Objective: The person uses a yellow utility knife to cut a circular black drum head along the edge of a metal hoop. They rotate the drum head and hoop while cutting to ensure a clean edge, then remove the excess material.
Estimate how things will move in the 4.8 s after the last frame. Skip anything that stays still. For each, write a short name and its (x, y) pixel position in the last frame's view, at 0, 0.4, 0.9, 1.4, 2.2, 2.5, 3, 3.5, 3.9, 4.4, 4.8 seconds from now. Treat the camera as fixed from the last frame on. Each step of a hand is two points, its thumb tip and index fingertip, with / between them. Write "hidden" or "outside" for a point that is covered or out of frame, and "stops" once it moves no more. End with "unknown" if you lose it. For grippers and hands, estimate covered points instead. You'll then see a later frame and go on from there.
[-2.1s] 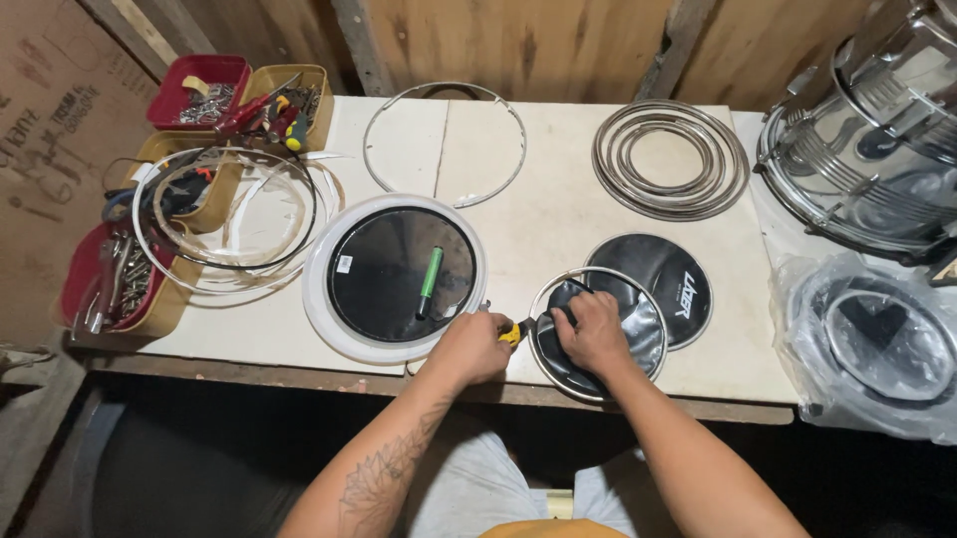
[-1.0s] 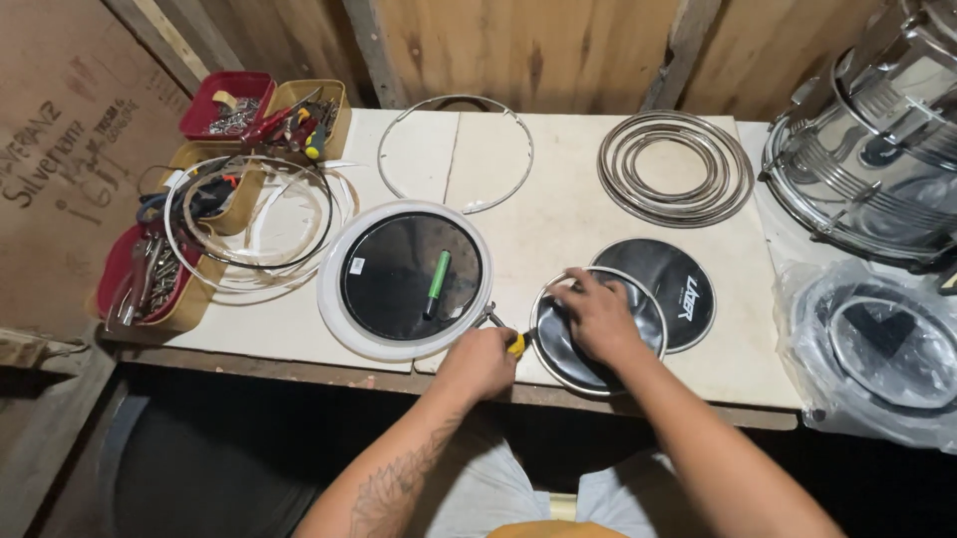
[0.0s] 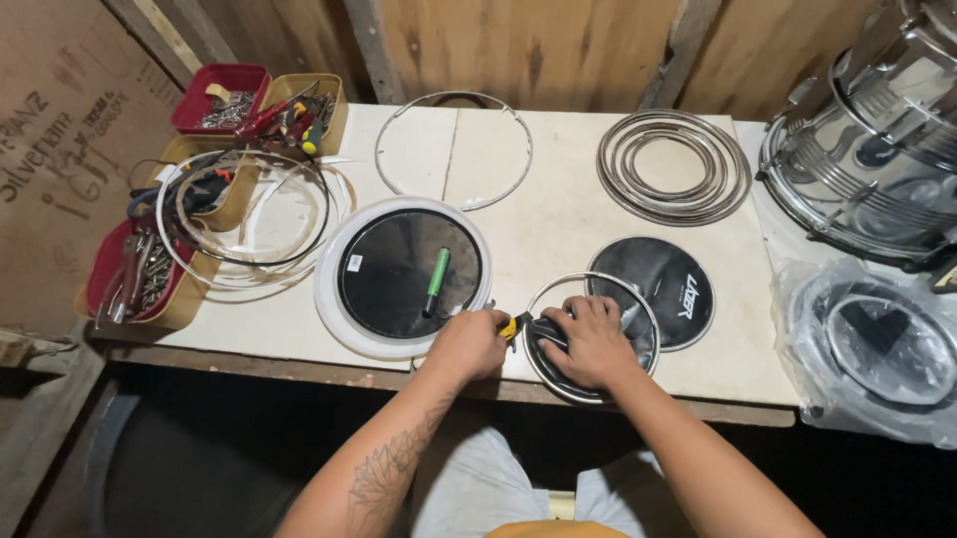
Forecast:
yellow utility knife: (510, 327) (504, 336) (503, 347) (497, 342) (510, 354) (509, 361) (507, 336) (518, 332) (525, 327) (511, 350) (508, 347)
left hand: (500, 338)/(507, 324) (500, 346)/(506, 331) (500, 358)/(503, 339) (493, 358)/(494, 337) (506, 369)/(505, 350) (508, 375)/(505, 354) (505, 352)/(501, 329) (507, 344)/(510, 333) (519, 338)/(515, 338) (507, 364)/(505, 348) (507, 364)/(502, 339)
right hand: (541, 345)/(545, 314) (548, 336)/(551, 320) (549, 337)/(555, 326) (549, 344)/(566, 340) (548, 343)/(567, 344) (548, 345)/(566, 345) (560, 332)/(555, 323) (558, 334)/(569, 332) (557, 333)/(569, 331) (559, 333)/(567, 328) (564, 322)/(543, 300)

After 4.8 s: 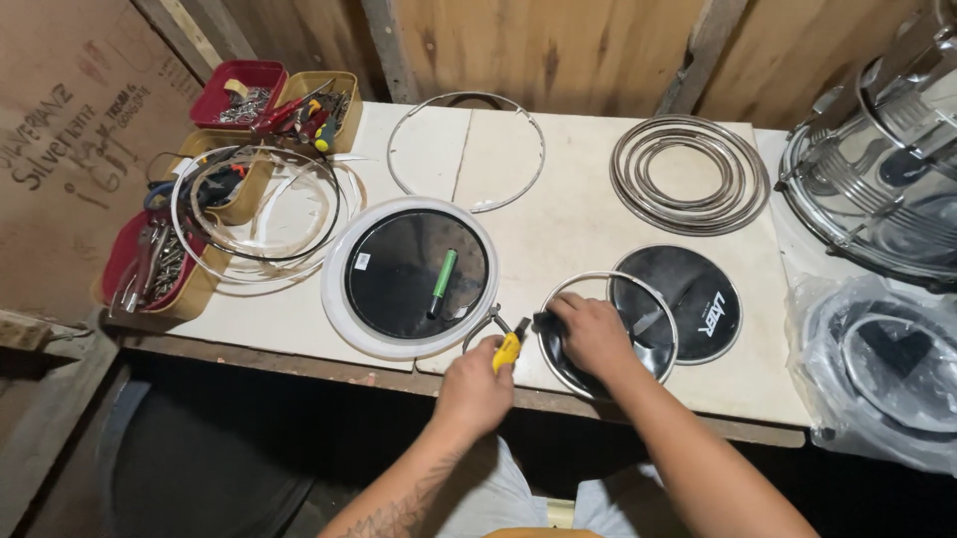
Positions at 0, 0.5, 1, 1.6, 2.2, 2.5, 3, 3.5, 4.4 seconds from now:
yellow utility knife: (508, 350) (550, 378) (552, 376) (556, 379) (554, 374) (510, 339) (517, 323) (522, 321) (516, 358)
black drum head film: (612, 353) (594, 351) (597, 351) (603, 350) (597, 329) (599, 328) (600, 331) stops
left hand: (506, 367)/(503, 342) (550, 395)/(539, 377) (557, 392)/(544, 378) (560, 395)/(547, 381) (561, 388)/(551, 377) (515, 354)/(510, 336) (504, 333)/(513, 321) (511, 331)/(515, 319) (508, 365)/(508, 347)
right hand: (567, 327)/(547, 304) (554, 310)/(554, 294) (560, 323)/(556, 291) (566, 312)/(571, 298) (574, 352)/(572, 335) (575, 347)/(580, 341) (571, 346)/(580, 346) (573, 345)/(581, 346) (585, 345)/(589, 336)

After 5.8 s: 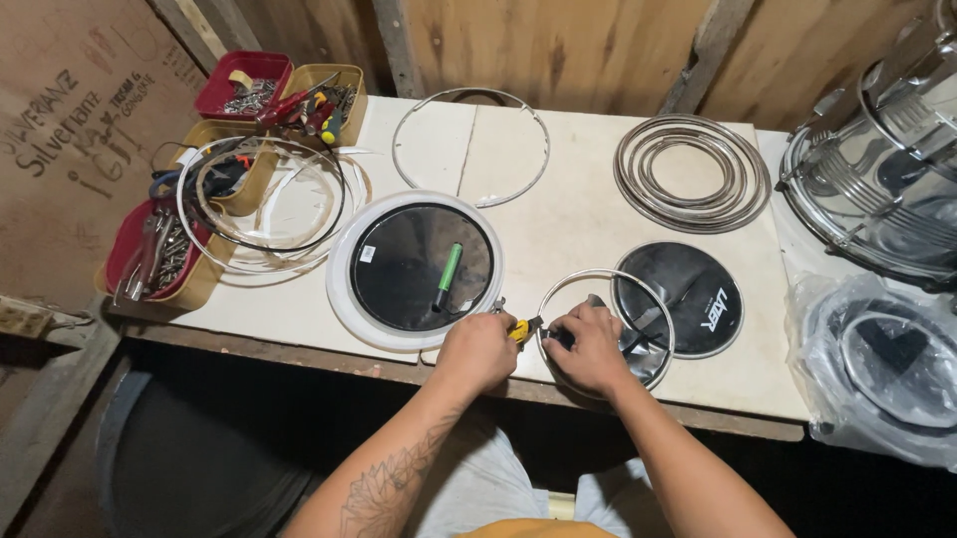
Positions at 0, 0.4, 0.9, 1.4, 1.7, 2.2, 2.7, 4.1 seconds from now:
yellow utility knife: (520, 330) (525, 329) (522, 337) (520, 351) (520, 354) (518, 348) (517, 351) (525, 353)
left hand: (510, 340)/(513, 327) (516, 336)/(515, 333) (514, 345)/(513, 338) (517, 364)/(513, 352) (516, 365)/(510, 348) (516, 362)/(511, 345) (512, 363)/(507, 345) (523, 366)/(517, 350)
right hand: (547, 344)/(554, 334) (549, 344)/(553, 335) (550, 344)/(556, 341) (550, 345)/(557, 344) (550, 343)/(551, 337) (539, 356)/(549, 342) (545, 350)/(553, 348) (550, 320)/(552, 315)

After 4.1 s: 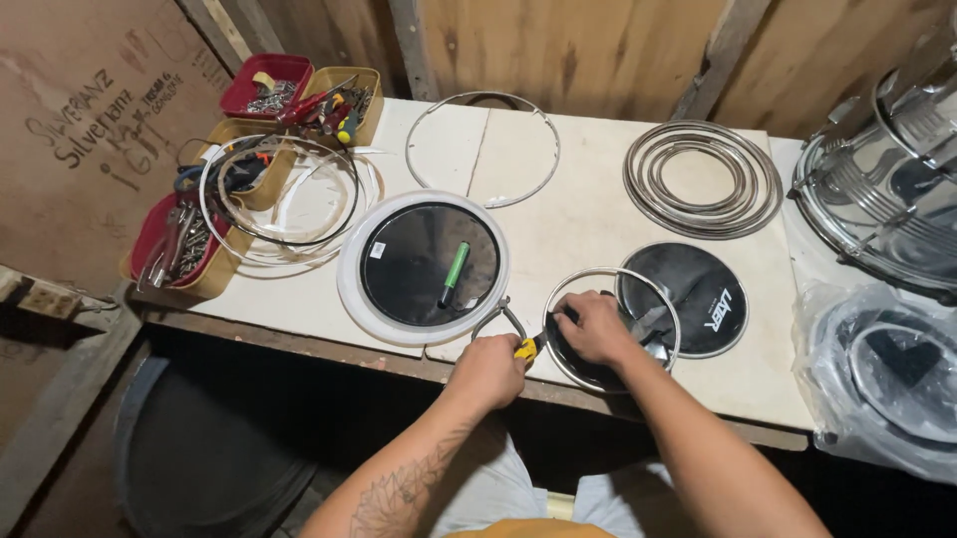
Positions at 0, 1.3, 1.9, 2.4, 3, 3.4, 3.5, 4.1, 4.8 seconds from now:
yellow utility knife: (526, 348) (528, 355) (545, 387) (536, 361) (538, 358) (522, 326) (523, 326) (529, 344) (540, 355)
small silver metal hoop: (612, 330) (616, 339) (618, 339) (617, 335) (623, 343) (602, 304) stops
black drum head film: (613, 350) (651, 367) (649, 368) (608, 364) (638, 356) (614, 326) stops
left hand: (524, 360)/(519, 345) (526, 368)/(524, 353) (541, 402)/(538, 382) (532, 374)/(529, 356) (533, 372)/(528, 352) (518, 336)/(516, 321) (520, 337)/(517, 322) (528, 355)/(524, 341) (539, 365)/(532, 349)
right hand: (554, 318)/(556, 313) (568, 335)/(570, 321) (576, 328)/(579, 315) (559, 333)/(559, 317) (604, 369)/(602, 359) (584, 320)/(591, 313) (583, 320)/(591, 314) (582, 319)/(592, 313) (604, 312)/(610, 310)

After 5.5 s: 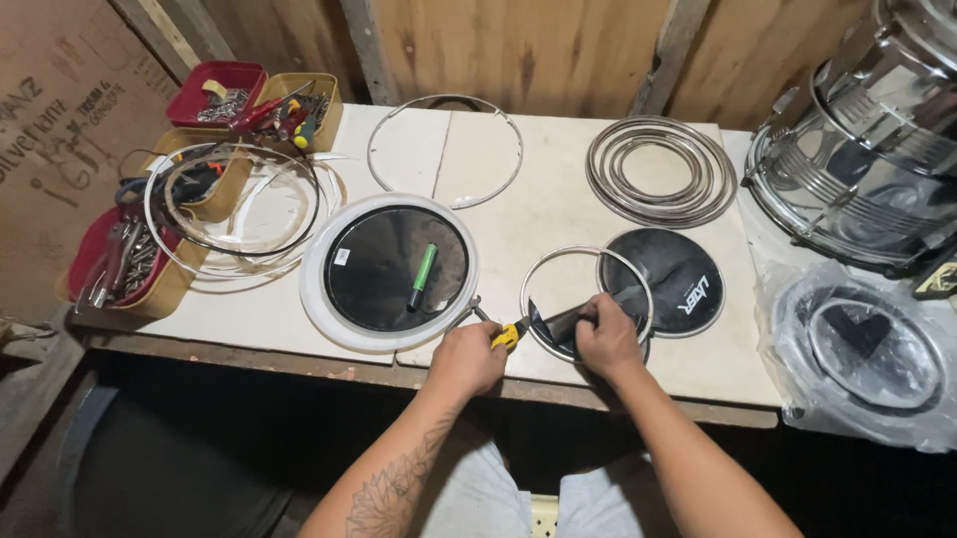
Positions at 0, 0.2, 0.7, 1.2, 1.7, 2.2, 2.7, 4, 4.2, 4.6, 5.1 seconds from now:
yellow utility knife: (507, 335) (507, 336) (507, 336) (507, 335) (511, 336) (510, 344) (528, 365) (521, 343) stops
small silver metal hoop: (586, 306) (587, 304) (587, 305) (588, 304) (588, 304) (588, 304) (588, 305) (593, 305) (599, 312) (600, 313) (608, 333)
black drum head film: (595, 324) (594, 329) (608, 329) (601, 328) (604, 327) (608, 326) (609, 326) (596, 345) (621, 341) (617, 339) (631, 332)
left hand: (503, 348)/(500, 332) (504, 347)/(501, 332) (504, 347)/(502, 330) (504, 347)/(502, 330) (506, 349)/(503, 333) (510, 354)/(505, 339) (528, 375)/(522, 360) (518, 357)/(513, 341) stops
right hand: (587, 320)/(582, 305) (550, 341)/(549, 306) (520, 303)/(529, 302) (560, 311)/(564, 314) (534, 309)/(544, 309) (541, 310)/(553, 316) (543, 309)/(554, 316) (557, 309)/(545, 287) (540, 318)/(546, 306) (548, 319)/(535, 295) (560, 312)/(566, 309)

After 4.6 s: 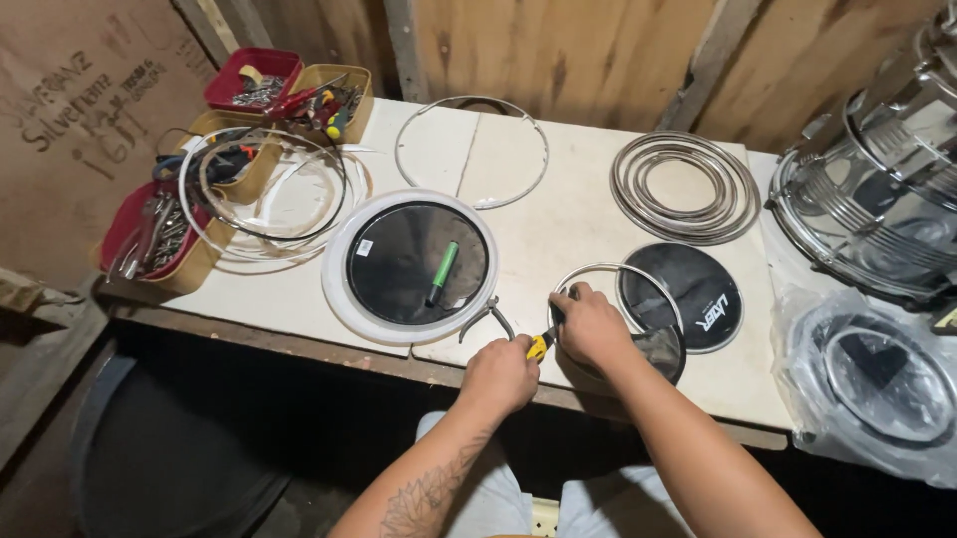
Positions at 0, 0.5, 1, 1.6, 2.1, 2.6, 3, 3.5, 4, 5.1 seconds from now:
yellow utility knife: (537, 347) (540, 349) (525, 338) (513, 335) (522, 346) (526, 341) (515, 329) (522, 334) (556, 376) (488, 329)
small silver metal hoop: (616, 324) (623, 345) (597, 316) (586, 294) (588, 293) (594, 286) (594, 300) (597, 296) stops
black drum head film: (631, 351) (646, 345) (651, 331) (630, 312) (631, 310) (636, 309) (640, 303) (644, 301) (647, 303) (723, 161)
left hand: (534, 363)/(528, 347) (535, 365)/(530, 348) (525, 357)/(517, 343) (511, 344)/(508, 329) (524, 357)/(519, 341) (527, 356)/(521, 338) (513, 340)/(512, 323) (522, 346)/(517, 328) (550, 387)/(548, 366) (501, 348)/(486, 334)
right hand: (564, 326)/(552, 302) (576, 320)/(582, 317) (538, 309)/(541, 308) (557, 313)/(558, 308) (559, 311)/(561, 308) (571, 303)/(572, 302) (565, 310)/(570, 303) (568, 311)/(575, 315) (580, 307)/(579, 298) (771, 159)/(780, 169)

